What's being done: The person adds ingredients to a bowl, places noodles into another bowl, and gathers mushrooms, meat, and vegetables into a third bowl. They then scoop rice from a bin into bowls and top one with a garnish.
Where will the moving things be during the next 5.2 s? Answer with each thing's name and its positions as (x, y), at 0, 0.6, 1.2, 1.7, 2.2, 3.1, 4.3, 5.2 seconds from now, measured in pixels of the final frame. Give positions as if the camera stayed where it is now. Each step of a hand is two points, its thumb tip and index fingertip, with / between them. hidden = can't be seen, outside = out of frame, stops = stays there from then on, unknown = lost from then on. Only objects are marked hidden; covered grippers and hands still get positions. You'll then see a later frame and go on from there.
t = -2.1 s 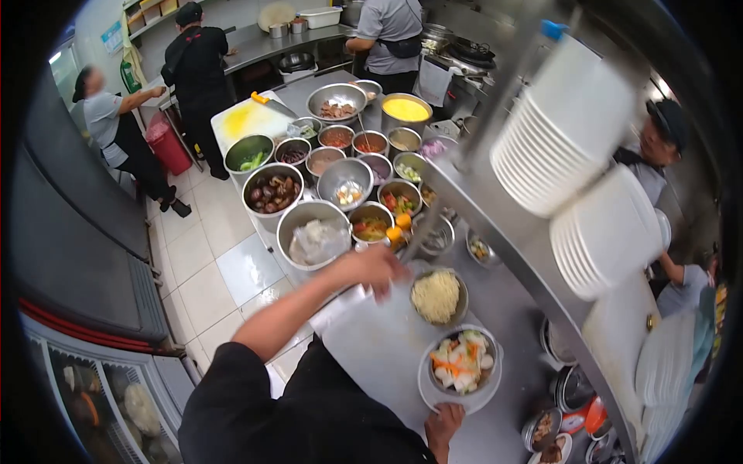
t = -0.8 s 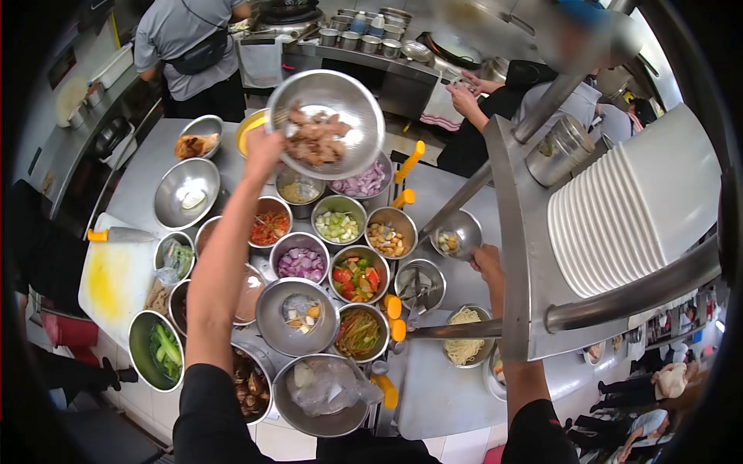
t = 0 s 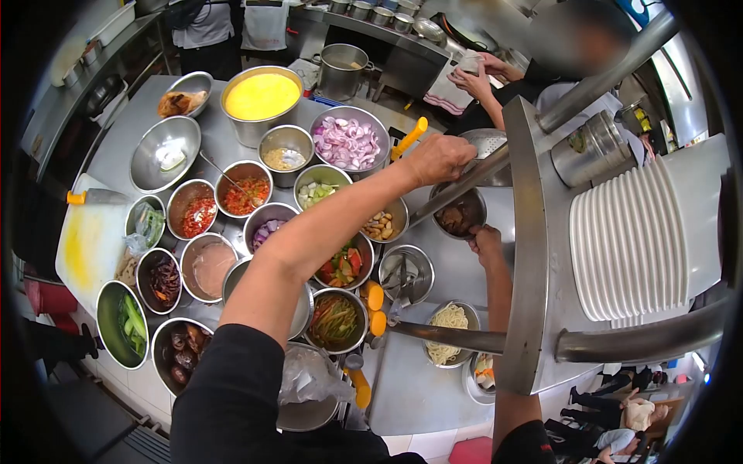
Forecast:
large steel colander bowl: (483, 158) (196, 86) (308, 341) hidden hidden hidden hidden hidden
small steel bowl with garlic and ginger: (459, 211) (450, 225) stops
bowl of mixed vegetables on a white plate: (482, 375) (482, 375) (482, 375) (493, 355) (503, 341) stops
left hand: (461, 159)/(460, 155) (174, 126)/(178, 130) (320, 411)/(324, 387) (471, 379)/(471, 369) (516, 376)/(513, 374) (586, 379)/(582, 379) (578, 393)/(571, 392) (586, 380)/(581, 378)
right hand: (472, 225)/(472, 226) (490, 252)/(495, 249) (543, 418)/(547, 413) (518, 457)/(519, 456) (563, 407)/(567, 402) (598, 362)/(603, 357) (595, 354)/(598, 350) (595, 354)/(598, 350)

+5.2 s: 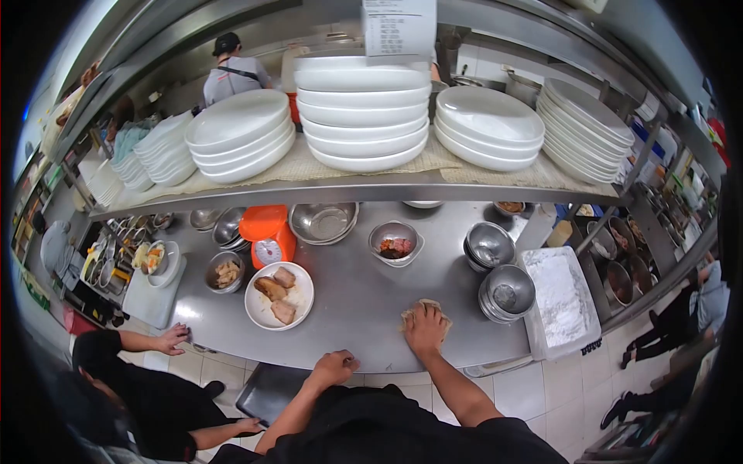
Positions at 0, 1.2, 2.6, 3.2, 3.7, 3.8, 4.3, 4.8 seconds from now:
steel bowl for rice: (490, 244) (490, 244) (489, 242) (488, 246) (494, 249) (498, 277) (462, 347) (425, 374)
left hand: (357, 360)/(352, 357) (387, 383)/(388, 387) (358, 403)/(355, 401) (363, 392)/(362, 393) (392, 260)/(395, 264) (395, 252)/(400, 254) (396, 267)/(399, 269) (399, 381)/(407, 391)
right hand: (411, 315)/(418, 305) (411, 315)/(418, 304) (476, 260)/(481, 248) (474, 254)/(488, 250) (484, 280)/(499, 279) (484, 311)/(500, 311) (452, 375)/(465, 373) (426, 405)/(427, 396)

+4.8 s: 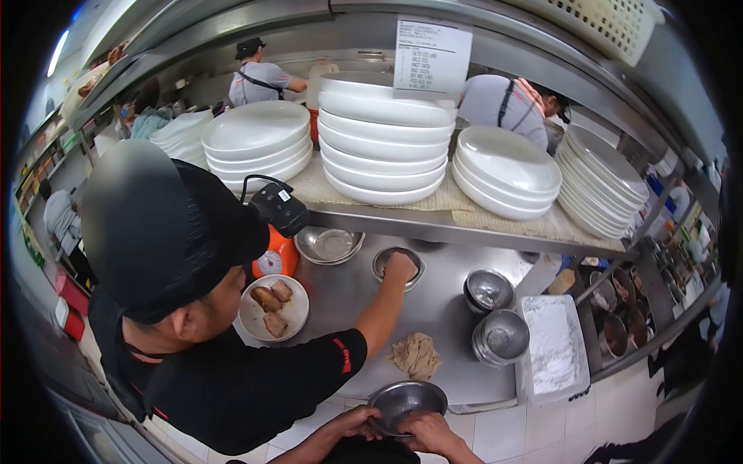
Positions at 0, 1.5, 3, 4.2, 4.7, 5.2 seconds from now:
steel bowl for rice: (407, 407) outside (379, 385) outside hidden hidden
left hand: (381, 410)/(387, 421) outside (358, 379)/(363, 380) outside unknown
right hand: (404, 438)/(406, 430) outside unknown

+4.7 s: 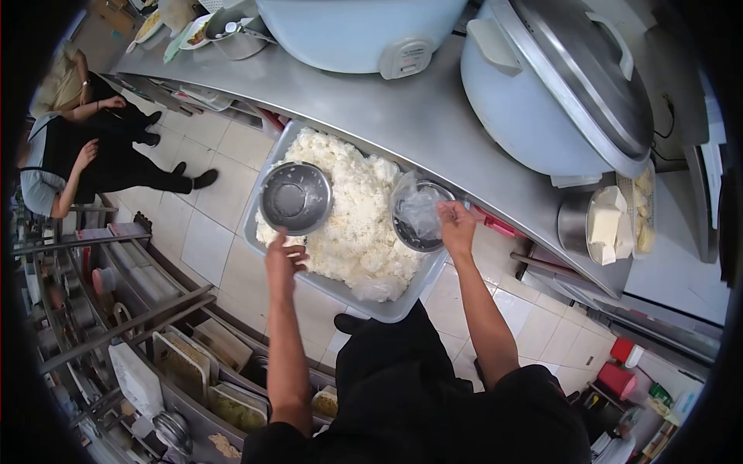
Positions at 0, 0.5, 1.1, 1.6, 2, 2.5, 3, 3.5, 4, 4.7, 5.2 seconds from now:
steel bowl for rice: (295, 197) (295, 197) (295, 197) (295, 197) (295, 197) (295, 197) (295, 197) (295, 197) (281, 219) (272, 253) (290, 269)
left hand: (285, 229)/(288, 234) (369, 289)/(367, 279) (296, 278)/(303, 279) (292, 318)/(287, 322) (291, 309)/(288, 324) (299, 316)/(281, 321) (313, 297)/(314, 292) (288, 240)/(281, 241) (273, 240)/(265, 230) (269, 278)/(266, 263) (283, 290)/(268, 277)
right hand: (437, 204)/(438, 207) (423, 215)/(437, 202) (351, 258)/(340, 256) (288, 264)/(286, 273) (297, 231)/(252, 228) (305, 208)/(253, 195) (298, 192)/(284, 168) (357, 253)/(359, 216) (354, 186)/(346, 171) (344, 270)/(323, 240) (362, 218)/(361, 199)

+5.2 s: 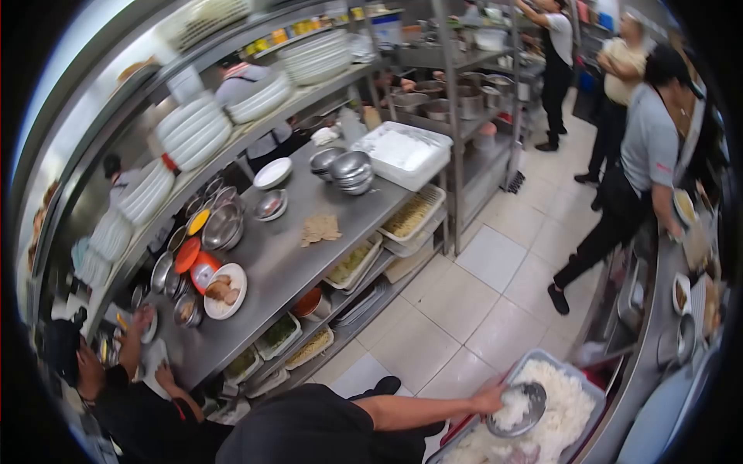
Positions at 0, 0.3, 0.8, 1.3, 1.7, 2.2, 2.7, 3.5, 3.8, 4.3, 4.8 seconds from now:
steel bowl for rice: (515, 408) (526, 422) (531, 423) (526, 419) (534, 415) (530, 431) (524, 421) (526, 427) (527, 430) (529, 415) (525, 430)
left hand: (502, 400)/(508, 381) (507, 416)/(521, 397) (513, 421)/(528, 408) (508, 414)/(516, 401) (511, 410)/(519, 401) (510, 424)/(518, 418) (499, 415)/(505, 412) (508, 422)/(516, 414) (509, 421)/(517, 415) (509, 408)/(513, 403) (508, 425)/(513, 419)
right hand: (520, 452)/(534, 451) (542, 426)/(557, 424) (551, 412)/(566, 406) (559, 426)/(572, 417) (568, 436)/(578, 430) (541, 436)/(554, 423) (536, 437)/(552, 425) (537, 427)/(553, 415) (572, 411)/(583, 405) (564, 410)/(575, 404) (540, 426)/(555, 415)

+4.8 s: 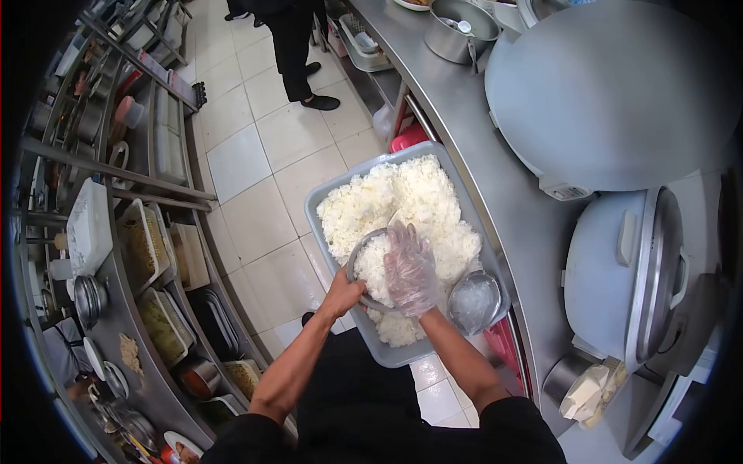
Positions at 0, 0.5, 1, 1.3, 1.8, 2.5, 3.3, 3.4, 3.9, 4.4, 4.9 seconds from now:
steel bowl for rice: (384, 270) (361, 272) (362, 277) (301, 324) (170, 423) outside outside outside outside outside outside
steel bowl of meat and diced vegetables on a white dish: (116, 379) (116, 379) (116, 379) (116, 379) (116, 379) (116, 379) (116, 379) (118, 381) outside outside outside
left hand: (366, 282)/(367, 269) (338, 290)/(342, 283) (345, 295)/(350, 284) (290, 345)/(292, 323) (187, 440)/(182, 431) outside outside outside/(201, 462) outside outside outside
right hand: (389, 254)/(388, 230) (386, 203)/(384, 189) (358, 272)/(358, 248) (270, 339)/(259, 305) (141, 396)/(138, 380) (159, 376)/(161, 369) (117, 361)/(119, 362) (116, 369)/(118, 367) outside/(179, 458) outside (163, 453)/(157, 452)

